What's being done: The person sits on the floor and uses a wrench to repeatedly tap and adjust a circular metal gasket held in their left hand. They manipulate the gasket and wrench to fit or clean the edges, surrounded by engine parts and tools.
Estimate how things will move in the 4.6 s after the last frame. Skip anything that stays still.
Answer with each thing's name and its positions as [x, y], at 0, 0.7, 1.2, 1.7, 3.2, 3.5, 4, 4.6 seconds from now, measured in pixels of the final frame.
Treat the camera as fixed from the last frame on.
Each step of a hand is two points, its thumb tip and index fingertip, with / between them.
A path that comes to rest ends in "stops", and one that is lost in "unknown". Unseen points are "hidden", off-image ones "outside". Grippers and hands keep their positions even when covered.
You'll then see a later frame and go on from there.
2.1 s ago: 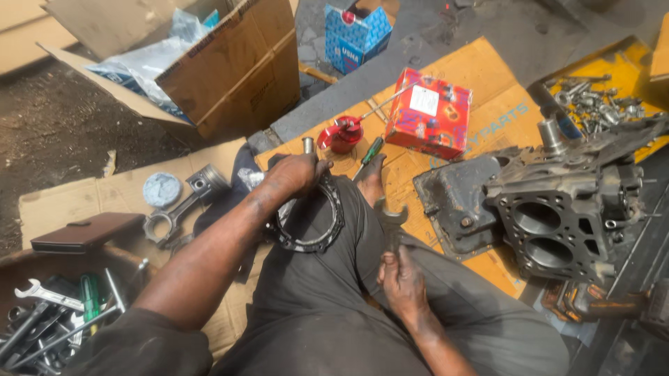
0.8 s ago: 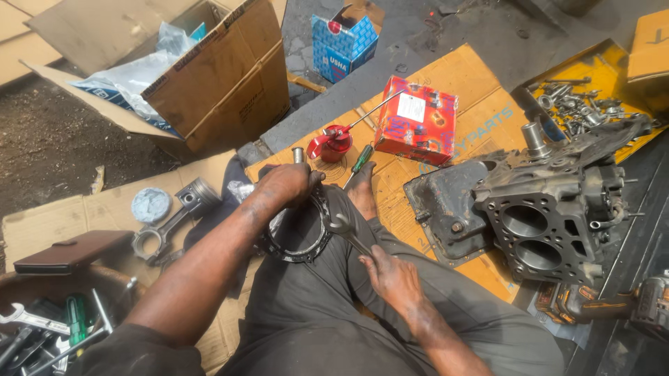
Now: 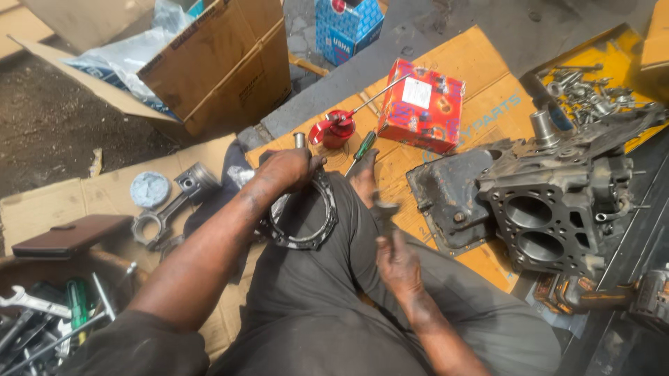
large open-ended wrench: [388, 238] [367, 238] [363, 245] [392, 242] [368, 247] [365, 256] [360, 260] [377, 253]
left hand: [321, 159]/[302, 173] [324, 158]/[305, 165] [322, 161]/[303, 169] [317, 159]/[298, 168] [313, 156]/[297, 163] [313, 153]/[301, 162] [310, 147]/[299, 163] [306, 140]/[301, 156]
right hand: [378, 237]/[387, 241] [369, 250]/[381, 254] [363, 256]/[376, 259] [381, 251]/[382, 260] [368, 256]/[376, 257] [365, 265]/[373, 266] [357, 265]/[372, 268] [366, 252]/[377, 254]

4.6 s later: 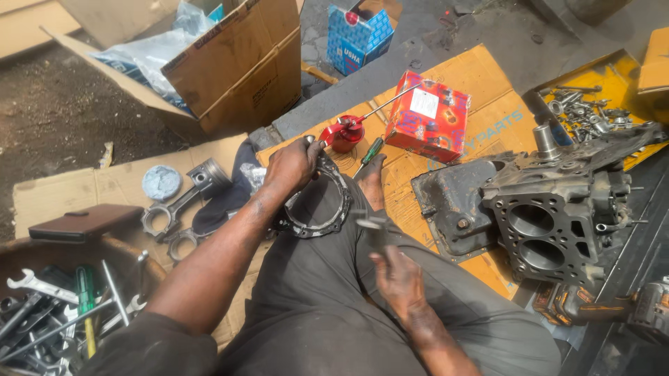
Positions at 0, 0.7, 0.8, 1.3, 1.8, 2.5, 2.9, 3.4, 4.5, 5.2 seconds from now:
large open-ended wrench: [384, 253] [371, 250] [384, 246] [373, 246] [402, 238] [372, 247] [372, 243] [367, 247] [401, 246] [370, 245]
left hand: [320, 141]/[314, 156] [321, 139]/[310, 149] [321, 137]/[311, 146] [317, 137]/[308, 151] [318, 132]/[308, 148] [314, 137]/[303, 149] [312, 134]/[305, 150] [313, 135]/[303, 149] [312, 132]/[304, 149] [313, 130]/[305, 143]
right hand: [373, 252]/[384, 254] [369, 259]/[380, 260] [382, 252]/[390, 252] [371, 254]/[379, 251] [390, 236]/[397, 240] [367, 252]/[378, 251] [371, 252]/[381, 250] [364, 253]/[376, 255] [388, 247]/[385, 250] [365, 252]/[377, 250]

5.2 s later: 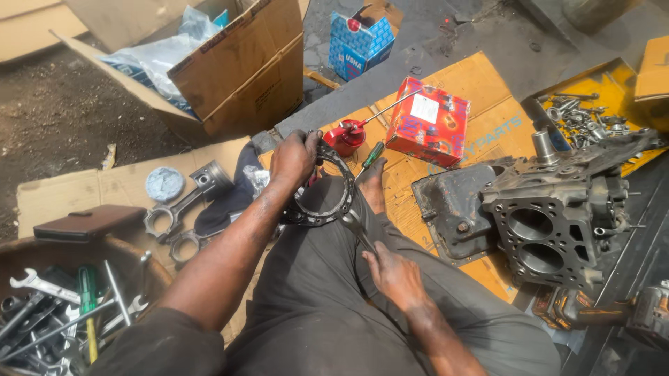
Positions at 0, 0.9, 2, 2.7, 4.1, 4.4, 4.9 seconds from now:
circular metal gasket housing: [321, 189] [341, 218] [339, 224] [342, 237] [360, 236] [344, 248] [342, 245]
large open-ended wrench: [371, 248] [402, 273] stops
left hand: [318, 132]/[309, 145] [347, 169]/[346, 165] [358, 257]/[350, 253] [350, 283]/[354, 275] [30, 344]/[27, 335] [221, 285]/[219, 271] [326, 243]/[320, 215]
right hand: [367, 255]/[378, 253] [396, 279]/[404, 266] [373, 258]/[370, 258] [371, 260]/[369, 259] [369, 271]/[370, 255] [357, 286]/[362, 259] [353, 275]/[359, 264]

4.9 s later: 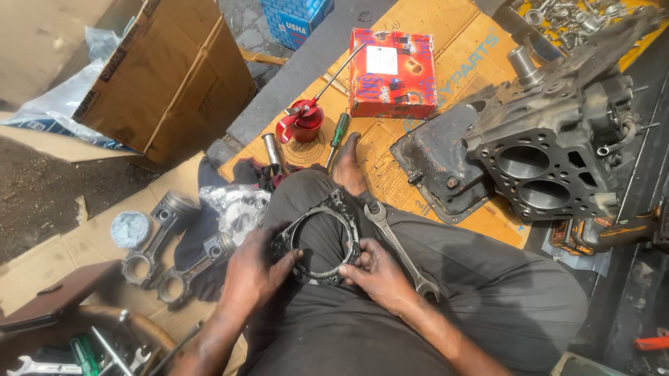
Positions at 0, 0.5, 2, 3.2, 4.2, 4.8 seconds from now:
left hand: [296, 251]/[282, 222] [282, 261]/[275, 242] [339, 284]/[334, 273] [324, 292]/[331, 271] [293, 190]/[284, 187] [307, 214]/[295, 216]
right hand: [343, 268]/[348, 252] [355, 265]/[358, 243] [347, 270]/[351, 284] [384, 274]/[377, 256] [339, 239]/[350, 216] [334, 242]/[339, 213]

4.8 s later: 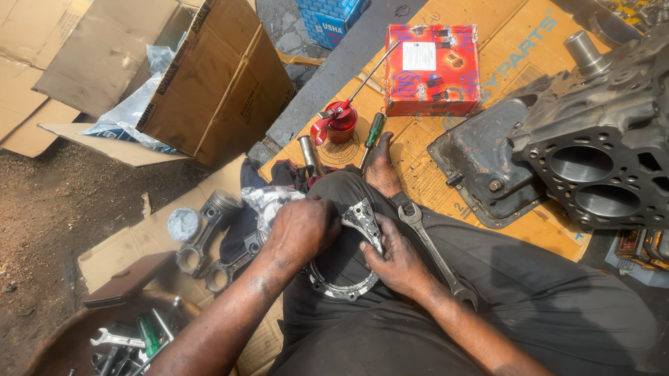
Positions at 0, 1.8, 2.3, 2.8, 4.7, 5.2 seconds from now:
circular metal gasket housing: [343, 256] [465, 266] [469, 261] [472, 256] [449, 259] [431, 280]
maroon and black rag: [293, 174] [290, 182] [289, 190] [268, 193] [244, 233] [244, 233]
crumpled clear plastic bag: [269, 207] [269, 207] [269, 207] [269, 207] [306, 180] [283, 195]
left hand: [337, 220]/[325, 221] [260, 204]/[250, 194] [335, 195]/[336, 194] [253, 224]/[249, 195] [311, 201]/[288, 166] [368, 216]/[366, 193]
right hand: [363, 247]/[370, 217] [514, 232]/[505, 243] unknown

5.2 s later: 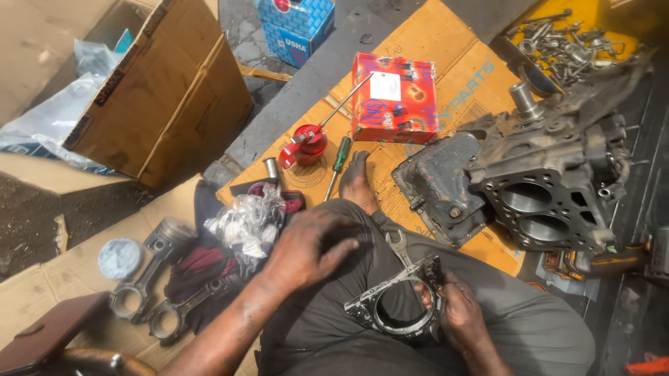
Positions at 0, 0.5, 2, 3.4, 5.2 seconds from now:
circular metal gasket housing: [402, 303] [404, 298] hidden [267, 215] [375, 269]
large open-ended wrench: [408, 263] [408, 263] hidden [368, 271] hidden
left hand: [352, 248]/[348, 224] [413, 289]/[406, 270] [421, 308]/[419, 289] [273, 193]/[268, 178] [355, 258]/[353, 249]
right hand: [444, 283]/[425, 280] [430, 296]/[419, 275] outside/[483, 373] [385, 291]/[388, 267] [474, 283]/[477, 245]

